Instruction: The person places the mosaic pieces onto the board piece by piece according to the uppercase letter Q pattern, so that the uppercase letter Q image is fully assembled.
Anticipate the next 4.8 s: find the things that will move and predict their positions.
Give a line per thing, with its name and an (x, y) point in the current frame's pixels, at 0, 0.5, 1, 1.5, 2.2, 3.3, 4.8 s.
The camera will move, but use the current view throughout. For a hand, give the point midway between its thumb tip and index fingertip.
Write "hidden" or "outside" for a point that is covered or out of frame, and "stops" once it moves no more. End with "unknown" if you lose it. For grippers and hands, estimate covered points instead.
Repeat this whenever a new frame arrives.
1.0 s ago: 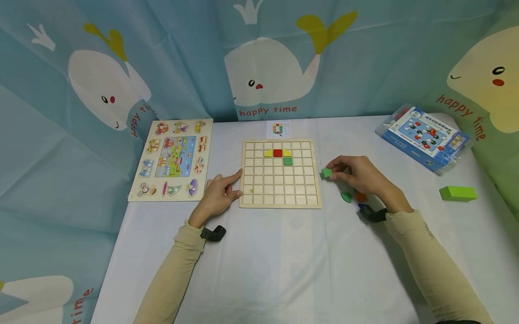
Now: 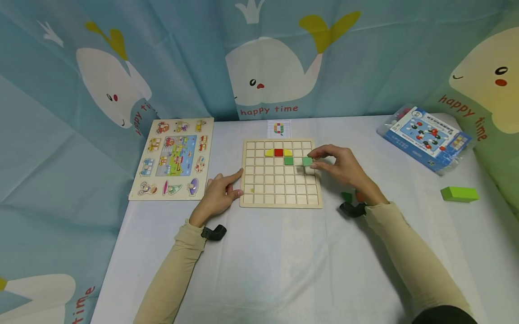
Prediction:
green square tile: (307, 162) (293, 165) (288, 168) stops
right hand: (321, 162) (306, 165) (301, 169) (302, 169) (302, 170) (307, 167) (374, 179)

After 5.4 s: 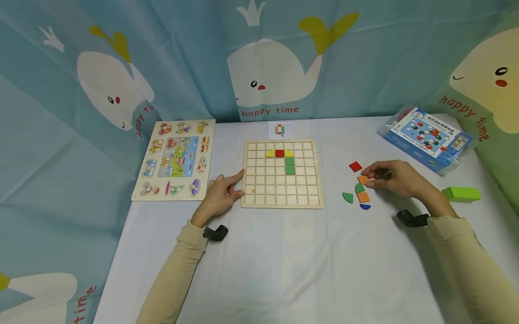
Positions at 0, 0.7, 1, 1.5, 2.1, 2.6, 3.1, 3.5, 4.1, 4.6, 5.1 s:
orange square tile: (363, 180) (363, 179) (362, 179) (361, 177) (351, 164) (324, 155) (303, 152) (287, 153) (274, 158) (272, 161) (270, 162)
right hand: (375, 180) (376, 180) (375, 180) (375, 178) (365, 164) (338, 154) (318, 151) (301, 152) (288, 157) (284, 159) (283, 161)

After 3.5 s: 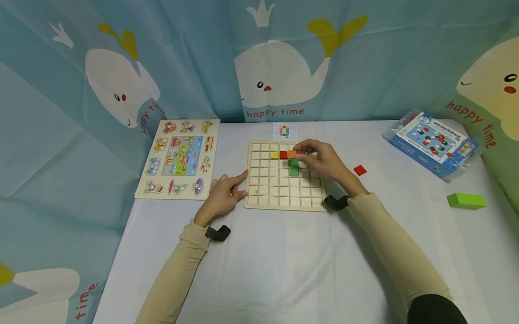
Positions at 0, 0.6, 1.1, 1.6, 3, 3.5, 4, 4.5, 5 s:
orange square tile: (292, 155) (278, 159) (276, 162) stops
right hand: (305, 154) (292, 158) (288, 160) (287, 162) (321, 163) (359, 182) (382, 199) stops

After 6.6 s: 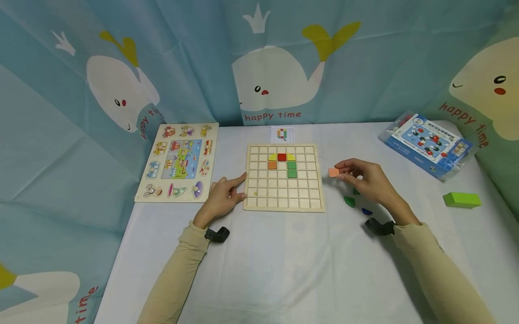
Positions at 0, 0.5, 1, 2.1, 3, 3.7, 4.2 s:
orange square tile: (334, 172) (316, 167) (297, 168) (275, 173) stops
right hand: (347, 173) (329, 167) (309, 169) (287, 173) (283, 174) (323, 177) (366, 186)

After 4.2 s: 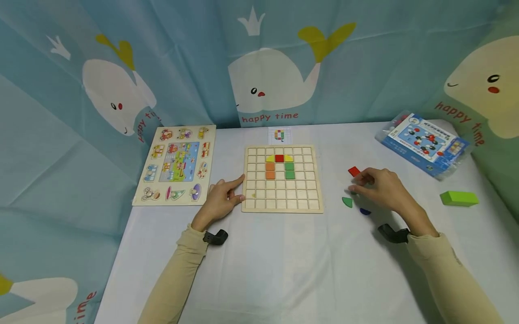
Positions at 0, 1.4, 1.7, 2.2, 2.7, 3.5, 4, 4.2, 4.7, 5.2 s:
green quarter-circle tile: (353, 191) (350, 189) (350, 189) (350, 184) (343, 180) (311, 176) (290, 177) (282, 179) (274, 185) (272, 184)
right hand: (364, 186) (363, 192) (362, 192) (364, 187) (356, 181) (325, 177) (303, 179) (295, 181) (286, 187) (284, 186)

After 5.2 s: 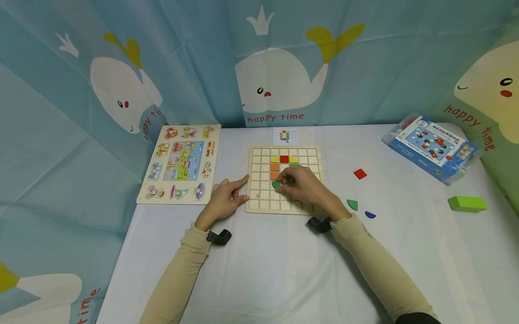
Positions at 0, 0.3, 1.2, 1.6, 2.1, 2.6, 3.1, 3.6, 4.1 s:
red square tile: (360, 174) (360, 174) (360, 174) (360, 174) (360, 174) (361, 173) (364, 171) (361, 170) (344, 167)
right hand: (288, 187) (288, 186) (291, 185) (324, 175) (365, 171) (372, 173) (374, 173) (372, 171) (356, 166)

